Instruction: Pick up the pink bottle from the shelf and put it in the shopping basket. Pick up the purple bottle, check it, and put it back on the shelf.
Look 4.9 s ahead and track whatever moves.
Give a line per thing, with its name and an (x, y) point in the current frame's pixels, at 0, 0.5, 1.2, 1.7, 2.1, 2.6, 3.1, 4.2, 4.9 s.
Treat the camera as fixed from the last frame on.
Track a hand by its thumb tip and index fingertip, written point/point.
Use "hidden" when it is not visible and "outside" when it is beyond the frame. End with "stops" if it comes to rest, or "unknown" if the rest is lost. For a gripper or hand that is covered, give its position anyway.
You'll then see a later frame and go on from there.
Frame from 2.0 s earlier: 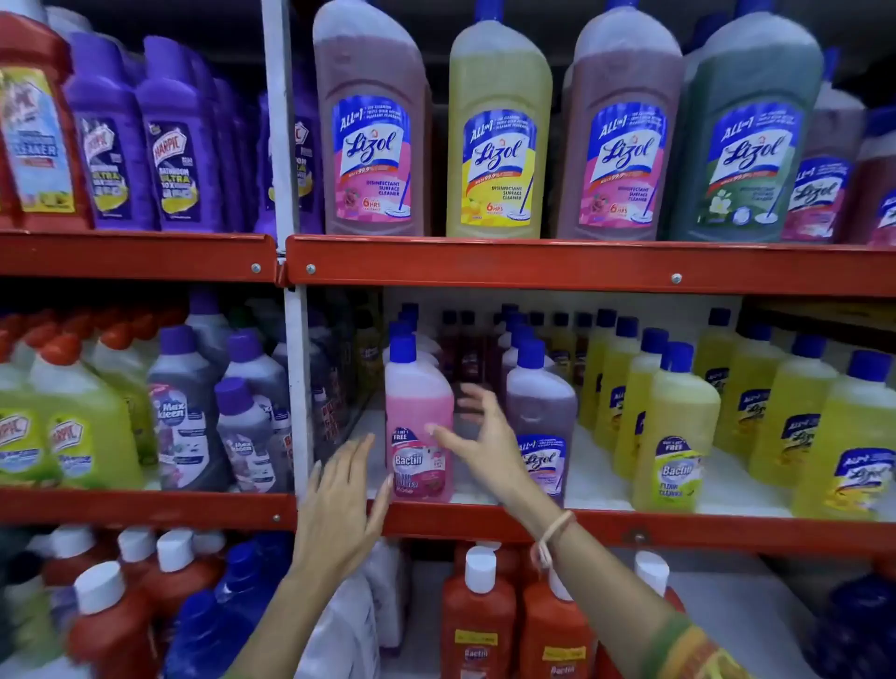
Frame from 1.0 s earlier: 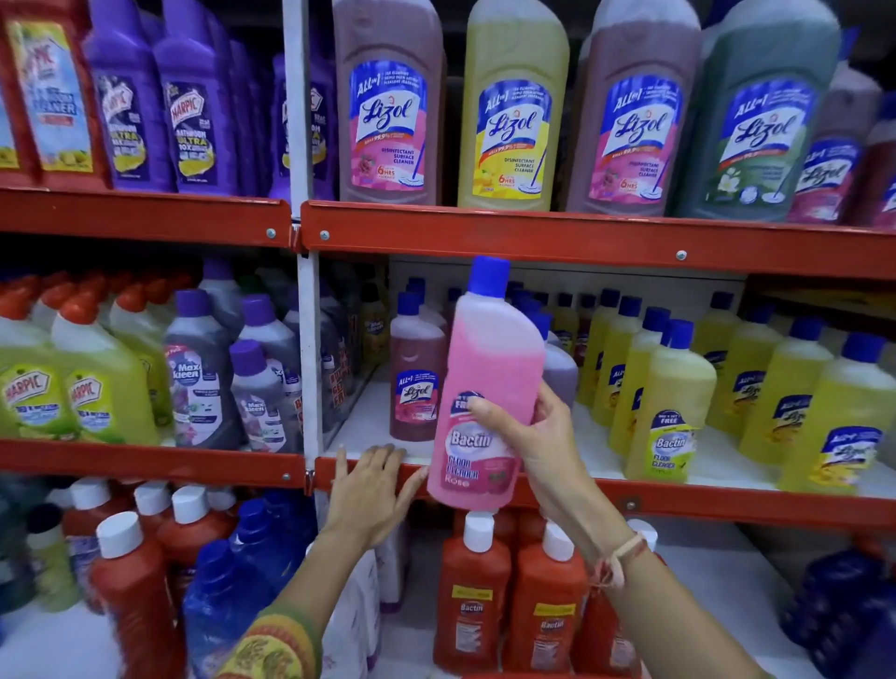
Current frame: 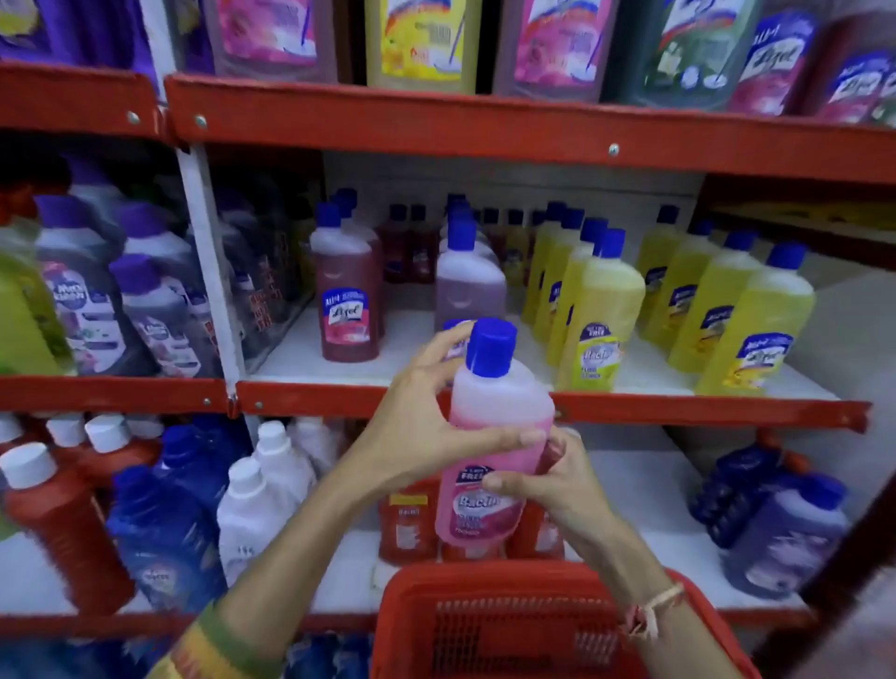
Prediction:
pink Bactin bottle with blue cap: (491, 445) (513, 624) outside outside outside hidden hidden hidden hidden
purple Lizol bottle with blue cap: (469, 297) (469, 297) (469, 297) (469, 297) (469, 297) (470, 319) (493, 278) (502, 289) (471, 315)
left hand: (535, 433)/(519, 361) (527, 655)/(512, 588) outside outside/(473, 671) (478, 479)/(475, 453) (437, 398)/(419, 369) (435, 408)/(425, 372) (437, 416)/(420, 380) (438, 419)/(415, 364)
right hand: (479, 494)/(481, 433) (510, 671)/(508, 612) outside outside/(505, 676) (535, 454)/(532, 429) (455, 349)/(482, 311) (480, 318)/(523, 278) (486, 332)/(495, 292) (459, 342)/(473, 312)

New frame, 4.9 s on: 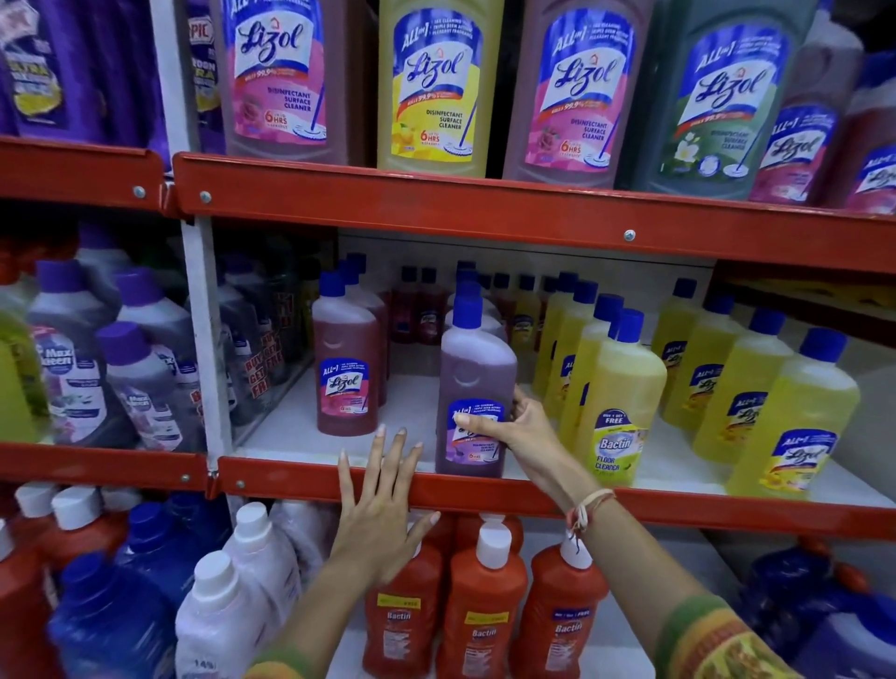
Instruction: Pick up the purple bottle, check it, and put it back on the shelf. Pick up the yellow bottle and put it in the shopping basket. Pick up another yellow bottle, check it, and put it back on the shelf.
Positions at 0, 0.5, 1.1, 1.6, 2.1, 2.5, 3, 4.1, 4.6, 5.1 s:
yellow Bactin bottle with blue cap: (619, 405) (619, 405) (619, 405) (631, 392) (680, 376) (713, 456) (677, 497) outside outside hidden
left hand: (435, 506)/(413, 441) (431, 509)/(411, 448) (563, 502)/(555, 468) (563, 499)/(552, 471) (569, 508)/(553, 474) (572, 508)/(549, 481) (603, 465)/(623, 443) outside outside (641, 559)/(639, 526)
right hand: (460, 422)/(477, 388) (492, 422)/(512, 368) (631, 413)/(673, 371) (609, 412)/(638, 386) (655, 420)/(726, 376) (762, 510)/(664, 429) (669, 574)/(652, 479) outside outside (736, 552)/(732, 512)

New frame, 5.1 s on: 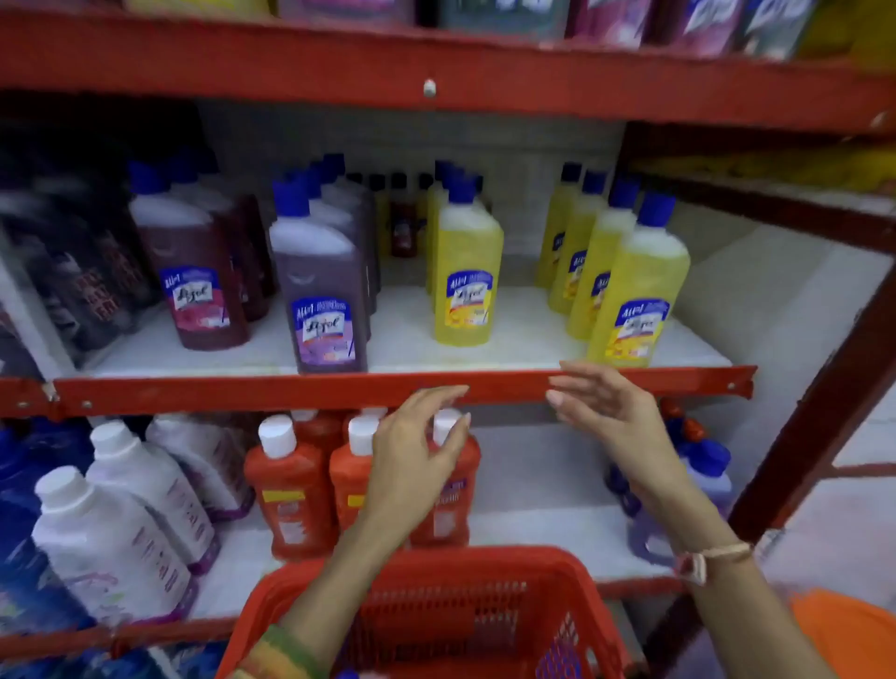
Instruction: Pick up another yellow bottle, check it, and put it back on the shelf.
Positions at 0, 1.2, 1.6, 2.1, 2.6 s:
yellow Lizol bottle with blue cap: (638, 290) (619, 240) (617, 233) (623, 259) (643, 281)
left hand: (464, 418)/(466, 391) (461, 356)/(445, 362) stops
right hand: (553, 404)/(558, 371) (574, 251)/(634, 238) (571, 252)/(638, 218) (618, 254)/(598, 249) (636, 284)/(634, 272)

